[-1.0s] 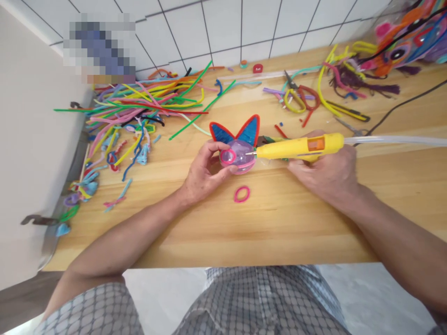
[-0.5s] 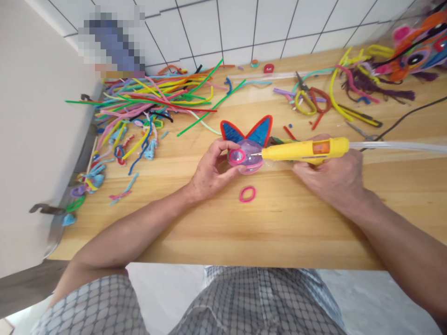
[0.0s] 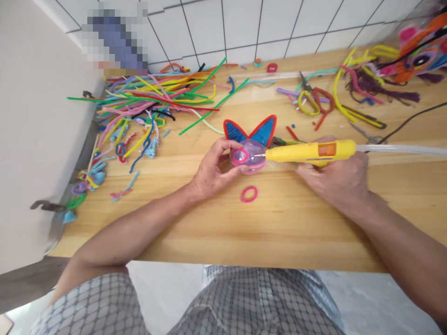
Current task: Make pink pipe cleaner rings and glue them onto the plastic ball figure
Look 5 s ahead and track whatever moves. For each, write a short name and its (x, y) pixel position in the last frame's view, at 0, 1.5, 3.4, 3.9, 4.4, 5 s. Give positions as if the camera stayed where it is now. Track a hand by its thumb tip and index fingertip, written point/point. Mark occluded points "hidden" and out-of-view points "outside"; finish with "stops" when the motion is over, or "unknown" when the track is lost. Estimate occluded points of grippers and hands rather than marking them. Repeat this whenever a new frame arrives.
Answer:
yellow hot glue gun: (319, 152) (339, 144) outside outside stops
plastic ball figure with blue and red ears: (250, 154) (249, 153) (247, 152) (252, 153) (241, 153) (240, 151)
left hand: (247, 170)/(240, 149) (247, 168)/(238, 148) (244, 167)/(240, 146) (248, 168)/(243, 147) (243, 165)/(235, 146) (247, 170)/(235, 140)
right hand: (309, 161)/(305, 152) (323, 157)/(334, 156) outside unknown

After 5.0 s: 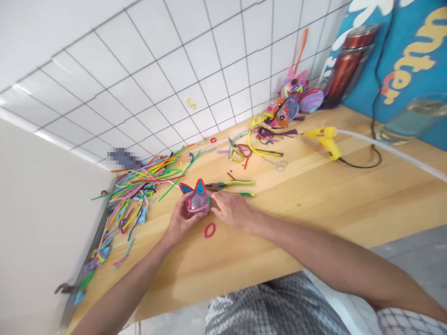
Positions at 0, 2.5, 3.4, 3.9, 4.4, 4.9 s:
left hand: (204, 212)/(193, 193) (204, 221)/(189, 186) (201, 222)/(194, 187) (202, 213)/(193, 186) (203, 209)/(194, 185) (208, 208)/(200, 187)
right hand: (211, 208)/(210, 199) (252, 308)/(244, 302) (202, 223)/(210, 225) (205, 227)/(212, 229) (210, 234)/(210, 238) (212, 232)/(214, 237)

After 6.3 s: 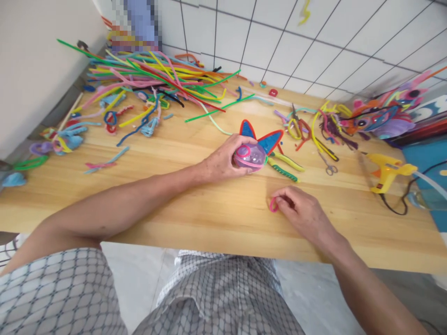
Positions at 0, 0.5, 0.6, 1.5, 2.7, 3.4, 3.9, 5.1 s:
pink pipe cleaner ring: (274, 204) (282, 164) (277, 159) (262, 158) (261, 159) (259, 162) stops
right hand: (279, 199)/(273, 203) (284, 168)/(290, 173) (278, 162)/(283, 168) (265, 161)/(273, 170) (264, 161)/(270, 170) (263, 163)/(269, 173) (270, 161)/(273, 167) (265, 162)/(269, 168)

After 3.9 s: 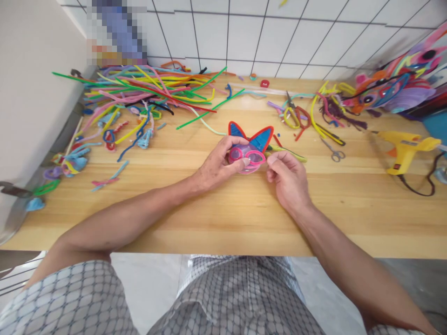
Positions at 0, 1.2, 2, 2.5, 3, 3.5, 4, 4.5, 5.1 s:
left hand: (249, 162)/(246, 145) (252, 166)/(251, 149) (250, 166)/(249, 147) (250, 167)/(250, 148) (252, 167)/(253, 150) (255, 169)/(252, 149) (257, 170)/(253, 149) (257, 171)/(253, 148) (252, 166)/(252, 148)

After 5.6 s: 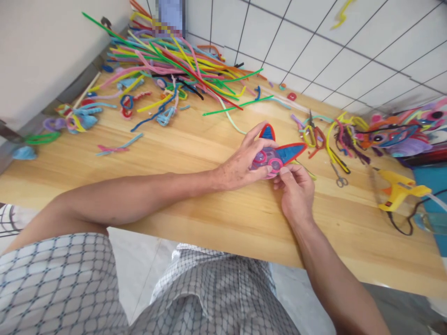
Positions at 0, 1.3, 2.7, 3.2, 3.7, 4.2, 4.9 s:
left hand: (275, 173)/(276, 149) (277, 171)/(275, 163) stops

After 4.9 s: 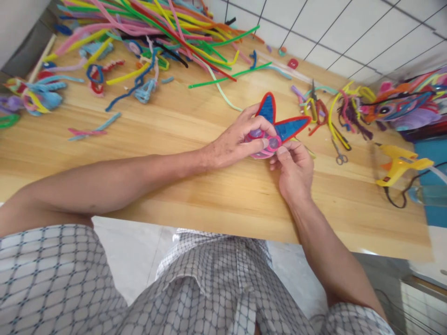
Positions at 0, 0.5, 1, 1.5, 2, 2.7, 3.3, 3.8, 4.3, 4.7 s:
left hand: (271, 147)/(274, 138) (272, 144)/(273, 138) (267, 143)/(266, 116) (267, 142)/(261, 120) (271, 146)/(268, 121) (270, 143)/(262, 123) (274, 140)/(258, 122) (273, 140)/(258, 122) (274, 147)/(262, 124) (271, 148)/(265, 129)
right hand: (277, 144)/(279, 150) (277, 144)/(279, 150) (274, 147)/(280, 146) (274, 139)/(277, 135) (276, 141)/(278, 143) (275, 140)/(279, 142) (281, 144)/(281, 141) (271, 146)/(272, 134) (271, 146)/(270, 135) (275, 145)/(274, 135)

